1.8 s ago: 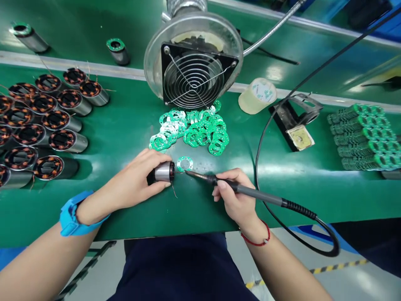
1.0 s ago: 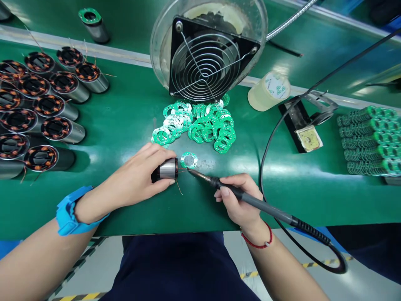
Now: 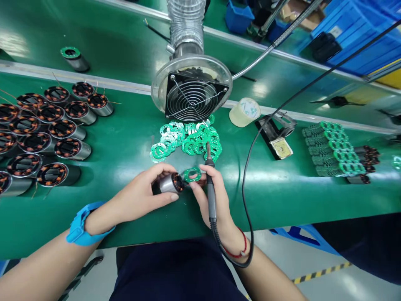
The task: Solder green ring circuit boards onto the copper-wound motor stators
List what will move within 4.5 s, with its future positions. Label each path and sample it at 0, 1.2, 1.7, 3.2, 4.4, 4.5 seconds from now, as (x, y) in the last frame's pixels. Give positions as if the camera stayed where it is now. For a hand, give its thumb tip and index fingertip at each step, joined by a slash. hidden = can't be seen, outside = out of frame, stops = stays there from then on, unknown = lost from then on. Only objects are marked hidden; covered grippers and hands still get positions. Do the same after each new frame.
soldering iron: (211, 194) (196, 190) (198, 201) (195, 187) (233, 205) (226, 199)
copper-wound motor stator: (169, 184) (176, 183) (174, 183) (180, 178) stops
green ring circuit board: (192, 175) (177, 182) (175, 181) (180, 177) stops
left hand: (176, 191)/(177, 175) (173, 176)/(169, 180) (170, 174)/(168, 179) (171, 174)/(171, 176) (165, 174)/(165, 179) (165, 174)/(165, 179)
right hand: (194, 184)/(197, 169) (180, 190)/(173, 167) (186, 186)/(173, 175) (176, 184)/(176, 163) (207, 196)/(197, 184) (204, 188)/(200, 172)

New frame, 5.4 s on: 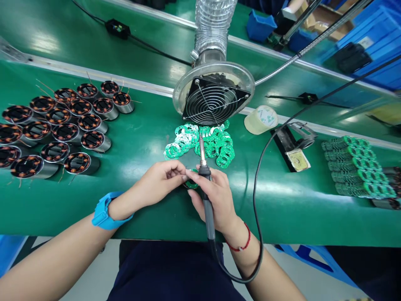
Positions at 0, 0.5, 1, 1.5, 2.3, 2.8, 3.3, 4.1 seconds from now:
soldering iron: (207, 203) (246, 214) (239, 204) (210, 191) (223, 205) (225, 198) (232, 195) (210, 195)
left hand: (188, 175)/(186, 179) (179, 173)/(179, 179) (178, 173)/(179, 178) (187, 175)/(189, 173) (189, 183)/(194, 168) (177, 177)/(192, 158) (175, 182)/(203, 174) (188, 179)/(196, 173)
right hand: (192, 189)/(186, 170) (223, 202)/(212, 186) (217, 189)/(217, 171) (188, 188)/(195, 168) (205, 185)/(200, 178) (201, 184)/(205, 167) (202, 184)/(204, 169) (184, 192)/(196, 168)

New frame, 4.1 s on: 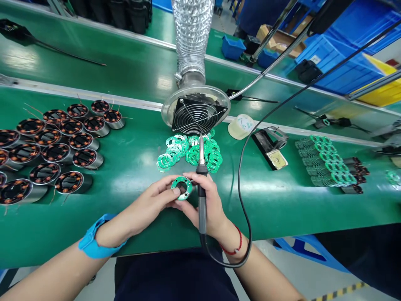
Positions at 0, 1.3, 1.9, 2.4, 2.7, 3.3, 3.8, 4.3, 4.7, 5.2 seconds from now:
soldering iron: (202, 199) (214, 202) (216, 192) (207, 199) (207, 201) (250, 157) (265, 166) (245, 179) (200, 171) (213, 199)
copper-wound motor stator: (180, 190) (179, 198) (169, 189) (172, 189) (172, 189) (155, 72) (127, 93) stops
green ring circuit board: (182, 187) (180, 198) (173, 194) (173, 191) (172, 191) (156, 70) (122, 84) stops
copper-wound motor stator: (114, 119) (114, 119) (114, 119) (114, 119) (114, 119) hidden hidden (126, 159) (162, 202) (174, 195)
left hand: (181, 186)/(188, 180) (181, 189)/(185, 187) (172, 189)/(180, 176) (177, 188)/(182, 177) (176, 186)/(181, 178) (150, 81)/(146, 84) (124, 94)/(121, 98) (133, 160)/(130, 165) (136, 195)/(141, 187) (175, 199)/(177, 188)
right hand: (178, 199)/(187, 175) (192, 191)/(192, 177) (186, 189)/(191, 171) (181, 195)/(187, 176) (186, 197)/(187, 179) (240, 147)/(243, 135) (252, 151)/(250, 142) (228, 168)/(227, 161) (195, 174)/(190, 161) (203, 188)/(195, 177)

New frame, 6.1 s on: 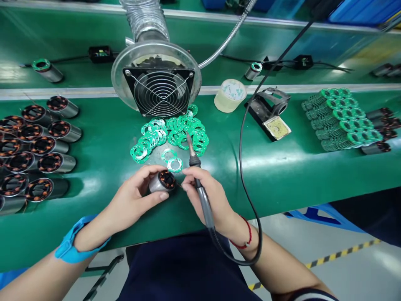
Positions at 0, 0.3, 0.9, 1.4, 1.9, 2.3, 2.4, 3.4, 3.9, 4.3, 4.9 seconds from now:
soldering iron: (203, 196) (199, 197) (224, 190) (221, 183) (223, 183) (223, 185) (223, 185) (223, 186) (216, 192) (211, 191) (182, 175)
copper-wound motor stator: (162, 182) (159, 182) (154, 178) (152, 179) (151, 179) (152, 178) (152, 178) (153, 176) (155, 176) (155, 175) (155, 181)
green ring circuit board: (175, 165) (175, 165) (175, 165) (175, 165) (175, 165) (175, 165) (175, 165) (175, 165) (175, 165) (175, 165) (159, 179)
left hand: (169, 192)/(166, 171) (165, 191)/(164, 171) (159, 180)/(159, 166) (159, 180)/(158, 165) (158, 180)/(158, 164) (159, 178)/(158, 163) (160, 178)/(158, 163) (160, 176)/(157, 161) (161, 176)/(158, 160) (160, 176)/(159, 162) (158, 189)/(161, 170)
right hand: (187, 182)/(180, 172) (183, 186)/(175, 174) (202, 180)/(197, 168) (191, 177)/(188, 171) (199, 178)/(195, 174) (200, 180)/(195, 176) (200, 180)/(195, 176) (198, 180)/(193, 175) (198, 184)/(192, 171) (194, 180)/(188, 169) (165, 174)/(161, 159)

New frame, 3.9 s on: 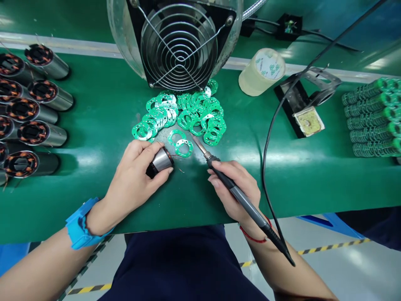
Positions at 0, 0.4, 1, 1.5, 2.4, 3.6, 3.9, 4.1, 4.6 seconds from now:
soldering iron: (237, 192) (228, 189) (196, 167) (184, 178) (187, 192) (217, 196) (177, 182) (178, 179) (178, 174)
green ring circuit board: (184, 148) (184, 148) (165, 168) (163, 164) (158, 166) (163, 165) (161, 165) (162, 165) (162, 160)
left hand: (166, 163)/(165, 145) (166, 163)/(166, 147) (162, 178)/(168, 157) (149, 157)/(153, 160) (153, 152)/(154, 159) (147, 153)/(151, 162) (147, 154)/(153, 163) (142, 155)/(152, 158) (151, 162)/(152, 167)
right hand: (212, 179)/(209, 163) (207, 173)/(202, 160) (174, 163)/(171, 144) (166, 173)/(154, 149) (173, 171)/(152, 153) (189, 184)/(182, 159) (165, 173)/(147, 151) (163, 174)/(146, 151) (166, 171)/(147, 144)

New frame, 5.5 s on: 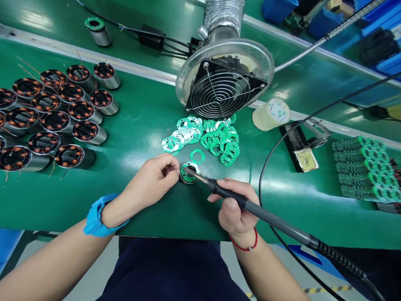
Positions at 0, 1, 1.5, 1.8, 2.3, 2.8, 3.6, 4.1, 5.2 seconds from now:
soldering iron: (252, 207) (207, 187) (249, 205) (246, 203) (234, 198) (206, 187) (207, 205) (258, 215) (210, 191)
left hand: (176, 170)/(177, 175) (178, 164)/(178, 163) (178, 163)/(177, 168) (178, 163)/(177, 168) (178, 163)/(178, 168) (176, 161)/(176, 165) (186, 172)/(183, 176) (180, 170)/(179, 177) (181, 164)/(183, 161)
right hand: (225, 197)/(218, 181) (191, 180)/(188, 158) (228, 196)/(221, 179) (225, 196)/(218, 181) (213, 187)/(217, 163) (192, 178)/(187, 157) (192, 188)/(184, 176) (224, 201)/(215, 185) (189, 183)/(193, 161)

